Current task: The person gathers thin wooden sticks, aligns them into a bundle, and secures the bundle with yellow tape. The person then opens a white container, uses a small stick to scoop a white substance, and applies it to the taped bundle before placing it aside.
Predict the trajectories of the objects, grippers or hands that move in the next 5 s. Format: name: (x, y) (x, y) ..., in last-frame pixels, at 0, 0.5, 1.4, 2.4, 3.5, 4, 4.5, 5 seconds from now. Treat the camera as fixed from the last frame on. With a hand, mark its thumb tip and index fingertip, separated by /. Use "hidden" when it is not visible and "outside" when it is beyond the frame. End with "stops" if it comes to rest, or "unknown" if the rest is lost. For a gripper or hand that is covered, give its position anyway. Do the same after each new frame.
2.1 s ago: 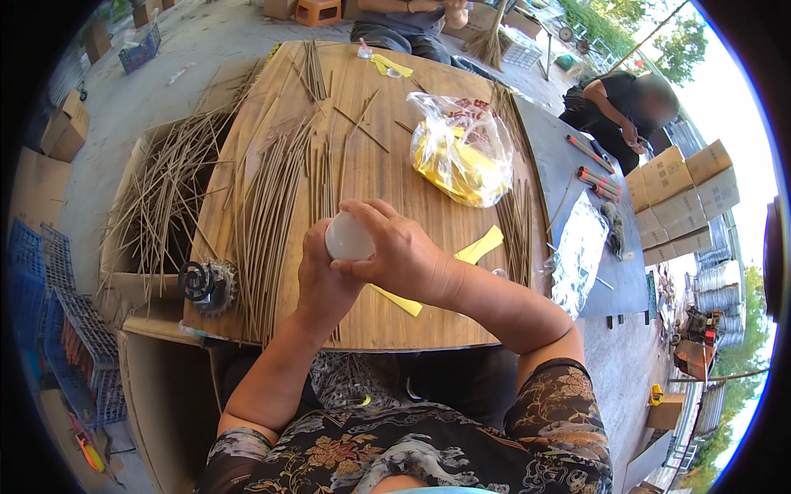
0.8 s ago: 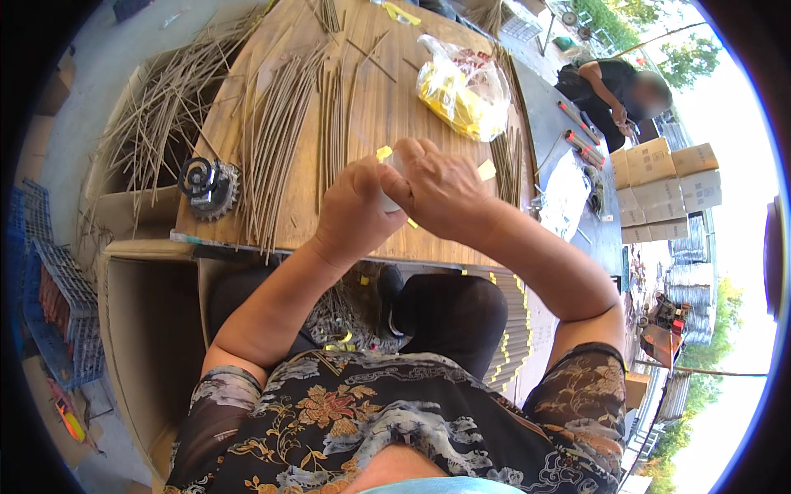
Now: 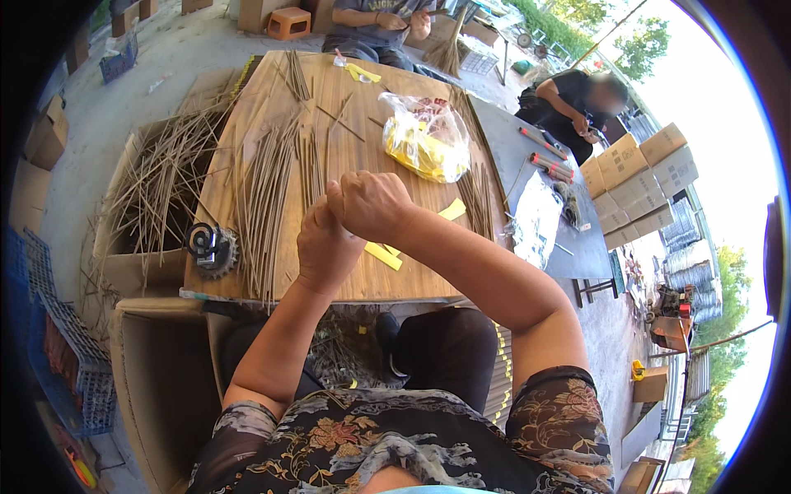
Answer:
jar of white paste: hidden hidden (368, 241) (393, 255) (410, 269) (410, 278) (413, 274) (404, 261)
translucent round jar lid: (352, 233) (343, 232) (374, 236) (404, 251) (423, 265) (425, 272) (436, 267) (501, 271)
left hand: (355, 217)/(335, 188) (371, 226)/(341, 201) (383, 271)/(368, 222) (404, 281)/(396, 234) (415, 295)/(416, 247) (417, 304)/(421, 251) (419, 298)/(419, 248) (414, 289)/(405, 238)
right hand: (334, 196)/(352, 199) (332, 200)/(356, 201) (380, 257)/(382, 220) (414, 280)/(410, 230) (432, 289)/(423, 244) (443, 287)/(419, 274) (447, 281)/(434, 241) (495, 279)/(506, 255)

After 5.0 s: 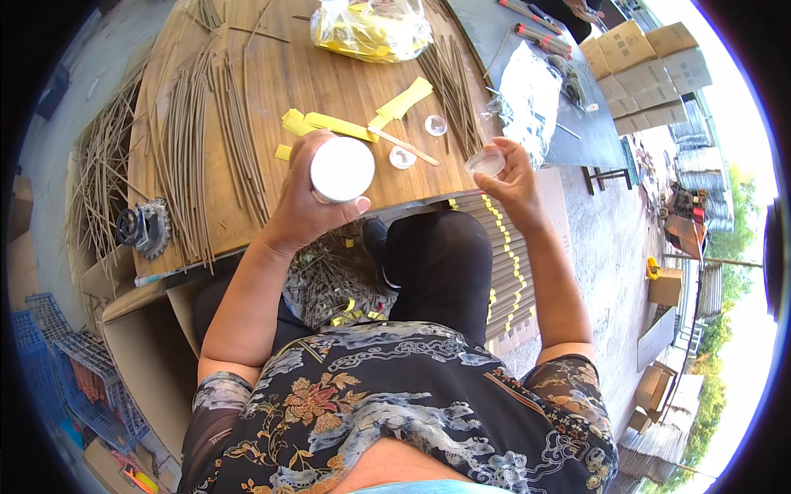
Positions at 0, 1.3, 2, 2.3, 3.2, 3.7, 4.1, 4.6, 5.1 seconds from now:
jar of white paste: (341, 172) (334, 150) (337, 136) (358, 158) (376, 163) (373, 159) stops
translucent round jar lid: (486, 162) hidden (455, 160) stops
flat wooden popsicle stick: (404, 146) (406, 143) (480, 124) (484, 165) (447, 151) (455, 140) (475, 142) (447, 150) (447, 157)
left hand: (362, 204)/(335, 142) (352, 174)/(341, 127) (362, 164)/(344, 118) (372, 187)/(351, 136) (392, 188)/(370, 137) (387, 184)/(361, 136) stops
right hand: (477, 174)/(490, 140) (429, 157)/(428, 165) (493, 161)/(487, 149) (513, 175)/(511, 167) (464, 158)/(456, 159) (484, 152)/(475, 151) (505, 158)/(497, 155) (457, 176)/(456, 171) (449, 190)/(452, 181)

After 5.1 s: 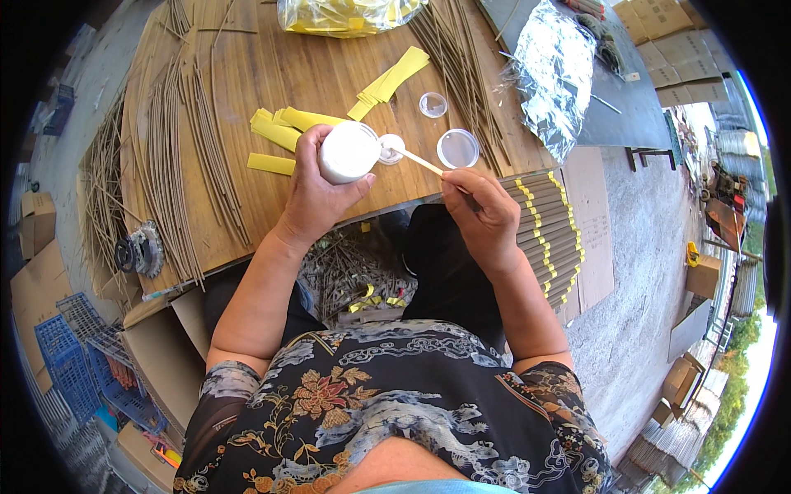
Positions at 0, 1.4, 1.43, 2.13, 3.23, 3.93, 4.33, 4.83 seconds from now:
right hand: (447, 189)/(450, 178) (454, 186)/(457, 176) (454, 185)/(455, 174) (455, 186)/(458, 178) (456, 183)/(460, 175) (466, 185)/(470, 175) stops

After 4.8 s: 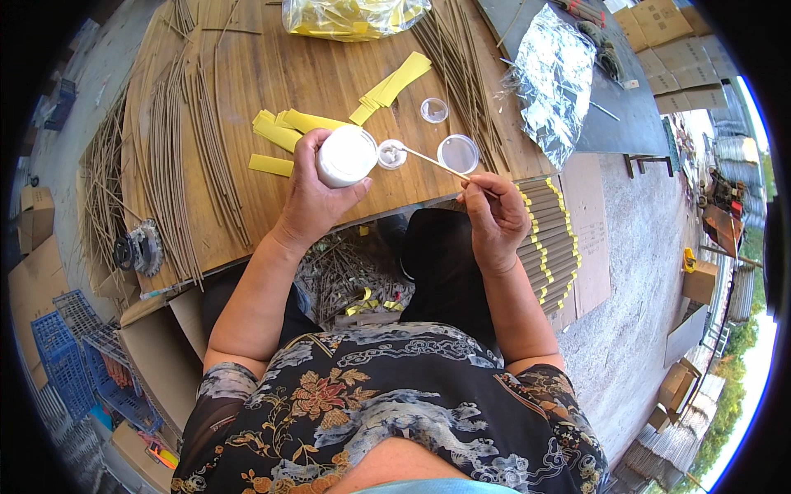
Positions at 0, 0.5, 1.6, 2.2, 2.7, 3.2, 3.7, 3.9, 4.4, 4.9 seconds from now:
flat wooden popsicle stick: (433, 162) (434, 160) (409, 167) (405, 169) (412, 159) (443, 147) (436, 161) (428, 163) stops
right hand: (468, 192)/(472, 180) (472, 190)/(476, 175) (456, 185)/(456, 177) (448, 171)/(438, 169) (466, 164)/(460, 165) (499, 162)/(492, 163) (481, 172)/(473, 169) (464, 178)/(460, 172) (456, 194)/(458, 182) (459, 192)/(460, 181)

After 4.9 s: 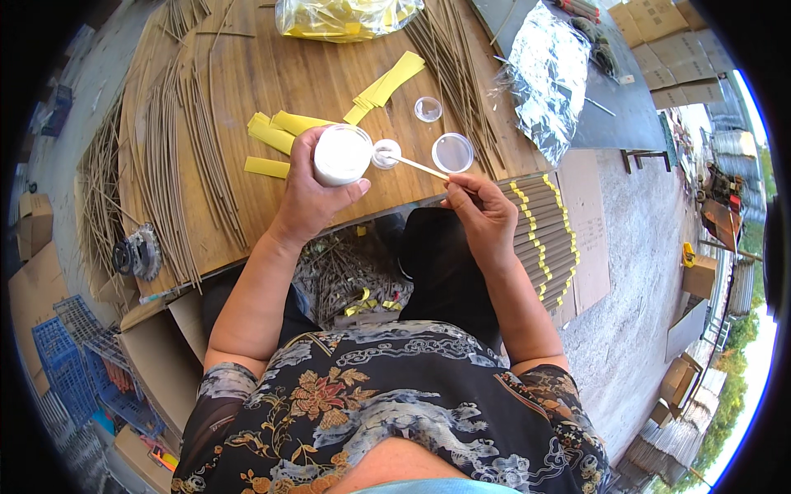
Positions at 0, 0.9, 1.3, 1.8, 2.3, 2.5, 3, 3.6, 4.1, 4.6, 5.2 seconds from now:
jar of white paste: (342, 156) (342, 157) (341, 158) (343, 158) (353, 165) (353, 168) (351, 167) (351, 160) (345, 157) stops
flat wooden popsicle stick: (420, 167) (423, 163) (430, 162) (444, 153) (406, 169) (403, 173) (403, 173) (428, 152) (422, 163) stops
right hand: (454, 191)/(455, 179) (460, 189)/(458, 178) (471, 190)/(469, 177) (490, 175)/(483, 167) (451, 194)/(449, 182) (442, 186)/(437, 178) (447, 174)/(437, 177) (482, 170)/(472, 168) (456, 190)/(454, 178) stops

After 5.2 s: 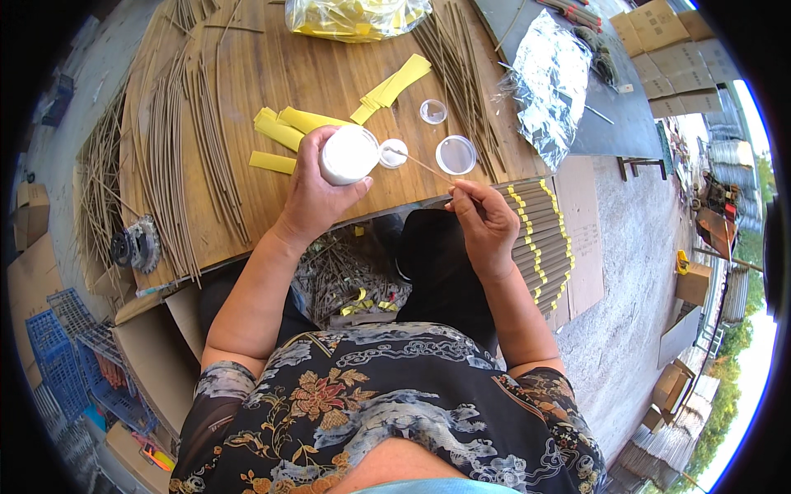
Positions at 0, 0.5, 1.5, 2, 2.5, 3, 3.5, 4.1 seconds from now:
jar of white paste: (350, 156) (349, 156) (362, 169) (359, 166) (357, 160) (355, 160) (349, 157) (342, 156)
flat wooden popsicle stick: (425, 167) (425, 166) (412, 171) (410, 173) (426, 160) (433, 160) (421, 166) (424, 166)
right hand: (457, 194)/(458, 184) (457, 192)/(459, 183) (451, 186)/(449, 179) (449, 175)/(440, 177) (476, 172)/(467, 174) (480, 175)/(472, 175) (450, 189)/(451, 176) (464, 193)/(472, 160)

